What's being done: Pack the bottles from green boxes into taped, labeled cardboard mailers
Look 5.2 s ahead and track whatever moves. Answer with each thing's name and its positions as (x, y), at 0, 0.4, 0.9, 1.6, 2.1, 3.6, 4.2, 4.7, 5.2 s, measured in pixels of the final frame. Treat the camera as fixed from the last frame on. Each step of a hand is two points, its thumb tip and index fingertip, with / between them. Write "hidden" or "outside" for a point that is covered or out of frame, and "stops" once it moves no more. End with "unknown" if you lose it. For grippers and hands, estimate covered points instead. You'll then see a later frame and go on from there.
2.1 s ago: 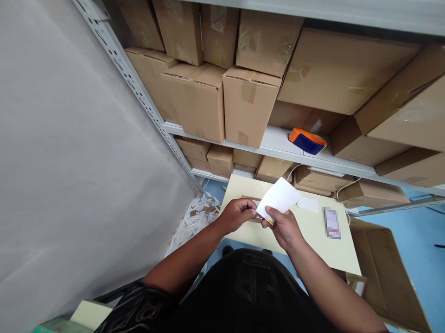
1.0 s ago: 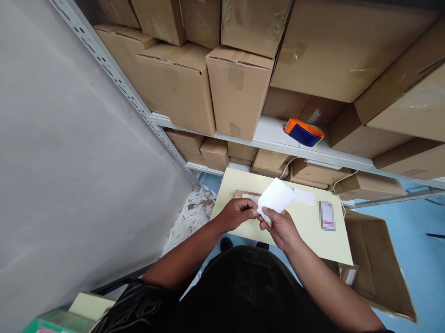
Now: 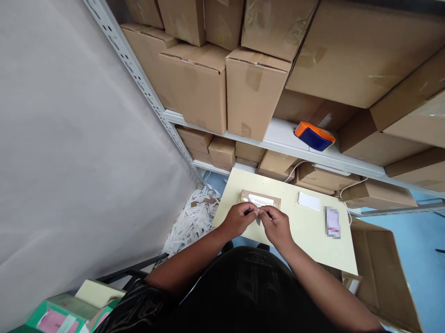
white adhesive label: (259, 212) (256, 208) (268, 201) (262, 205) (257, 207) (432, 272) outside hidden hidden
white label backing paper: hidden (228, 213) (190, 200) hidden hidden hidden hidden hidden hidden
small sealed cardboard mailer: (261, 203) (261, 203) (261, 203) (261, 203) (261, 203) (399, 259) (371, 249) stops
left hand: (258, 213)/(258, 215) (213, 215)/(215, 216) (189, 208)/(189, 209) (247, 203)/(247, 208) (246, 201)/(242, 197) (441, 252)/(423, 239) (444, 254)/(427, 248) (349, 225)/(343, 225) (269, 242)/(270, 242)
right hand: (260, 212)/(257, 213) (269, 200)/(267, 203) (277, 204)/(276, 207) (276, 217)/(273, 211) (269, 214)/(268, 209) outside outside/(438, 308) (396, 255)/(388, 253) (330, 242)/(327, 236)

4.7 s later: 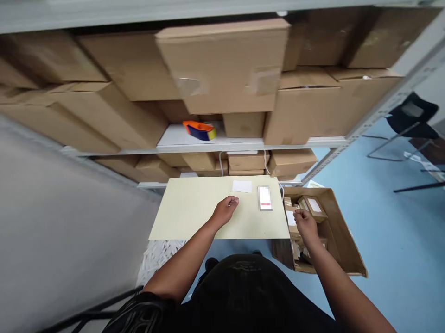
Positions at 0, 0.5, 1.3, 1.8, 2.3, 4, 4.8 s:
green bottle box: hidden outside outside outside outside (176, 210) (174, 209)
left hand: (238, 201)/(240, 202) (163, 241)/(169, 240) (102, 290)/(105, 287) outside outside (170, 211)/(175, 208) (179, 214)/(181, 206)
right hand: (296, 213)/(295, 213) (230, 221)/(231, 217) (155, 234)/(160, 230) outside outside (187, 199)/(191, 208) (186, 208)/(189, 203)

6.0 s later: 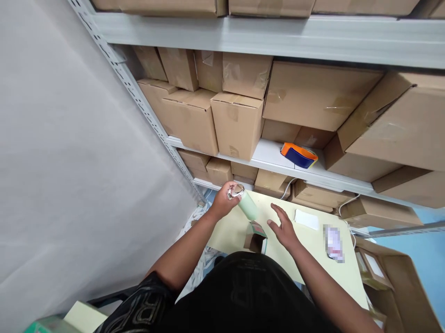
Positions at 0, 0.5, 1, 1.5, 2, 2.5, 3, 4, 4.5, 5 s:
green bottle box: (256, 238) (256, 238) (256, 238) (258, 237) (261, 210) (239, 238) (239, 238) (239, 238) (239, 238) (238, 234)
mint green bottle: (244, 202) (259, 204) (261, 206) (250, 201) (251, 204) (251, 203) (256, 204) (256, 208) (250, 217) (258, 224)
left hand: (239, 198)/(238, 187) (257, 203)/(253, 186) (264, 199)/(261, 193) (252, 191)/(250, 190) (250, 193)/(250, 192) (253, 194)/(252, 192) (259, 196)/(257, 193) (256, 199)/(254, 196) (253, 215)/(252, 205) (233, 243)/(240, 227)
right hand: (267, 221)/(270, 205) (258, 217)/(264, 198) (263, 214)/(263, 206) (263, 235)/(261, 223) (263, 203)/(265, 205) (267, 212)/(267, 207) (255, 213)/(256, 206) (259, 217)/(256, 213) (267, 201)/(263, 195) (262, 207)/(266, 202)

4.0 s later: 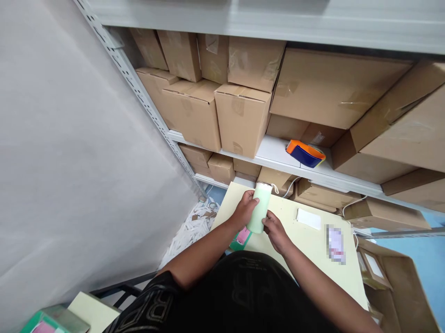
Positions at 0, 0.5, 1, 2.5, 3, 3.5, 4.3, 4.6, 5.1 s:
green bottle box: (242, 238) (242, 238) (240, 233) (246, 226) (249, 231) (251, 233) (257, 234) (256, 233) (252, 233)
mint green bottle: (259, 207) (252, 216) (261, 223) (264, 218) (257, 226) (256, 229) (256, 231) stops
left hand: (260, 198)/(257, 195) (256, 215)/(254, 204) (234, 242)/(241, 225) (247, 223)/(248, 218) (246, 228)/(249, 223) (246, 232)/(252, 227) (248, 226)/(250, 221) (252, 231)/(252, 224) (244, 231)/(244, 230)
right hand: (262, 217)/(259, 212) (271, 201)/(266, 194) (265, 206)/(268, 201) (270, 218)/(280, 204) (253, 232)/(257, 217) (255, 234)/(256, 219) (260, 236)/(262, 228) (258, 240)/(260, 228) (252, 241)/(256, 231)

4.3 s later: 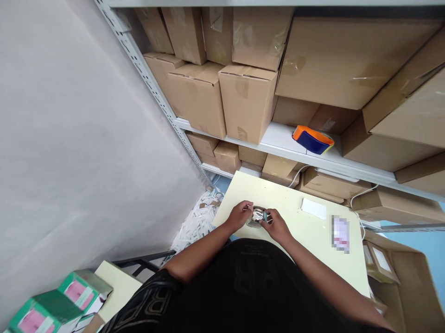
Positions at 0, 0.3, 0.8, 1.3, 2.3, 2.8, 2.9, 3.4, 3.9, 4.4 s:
green bottle box: (259, 217) (258, 216) (255, 217) (246, 184) stops
mint green bottle: (258, 216) (258, 215) (255, 216) (248, 181) hidden hidden hidden hidden hidden hidden
orange and blue tape dispenser: (313, 141) (313, 141) (313, 141) (313, 141) (308, 139) (301, 202) (297, 216) (295, 228) (293, 233) (293, 233)
left hand: (250, 210)/(253, 206) (254, 214)/(254, 208) (247, 215)/(247, 215) (238, 178)/(242, 180) (230, 204)/(231, 208) (248, 235)/(248, 237) (246, 239)/(246, 241) (216, 276)/(217, 272) (167, 308)/(171, 301) outside
right hand: (261, 220)/(264, 213) (260, 223)/(262, 213) (254, 225)/(258, 216) (246, 193)/(250, 184) (312, 144)/(321, 136) (307, 212)/(308, 207) (302, 225)/(302, 221) (298, 239)/(298, 227) (229, 252)/(231, 244) (176, 266)/(181, 257)

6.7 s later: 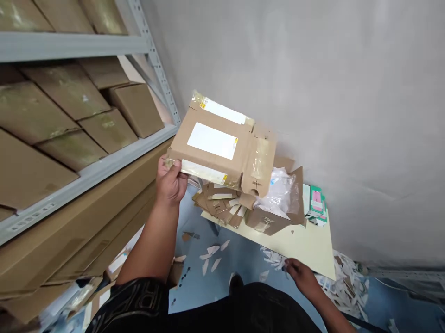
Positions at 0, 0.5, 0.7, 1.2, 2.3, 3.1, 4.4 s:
folding cardboard mailer with old labels: (221, 148) outside outside outside outside outside outside
left hand: (181, 161)/(174, 156) (389, 258)/(367, 239) outside outside outside outside outside
right hand: (286, 263)/(285, 265) outside outside outside outside outside outside

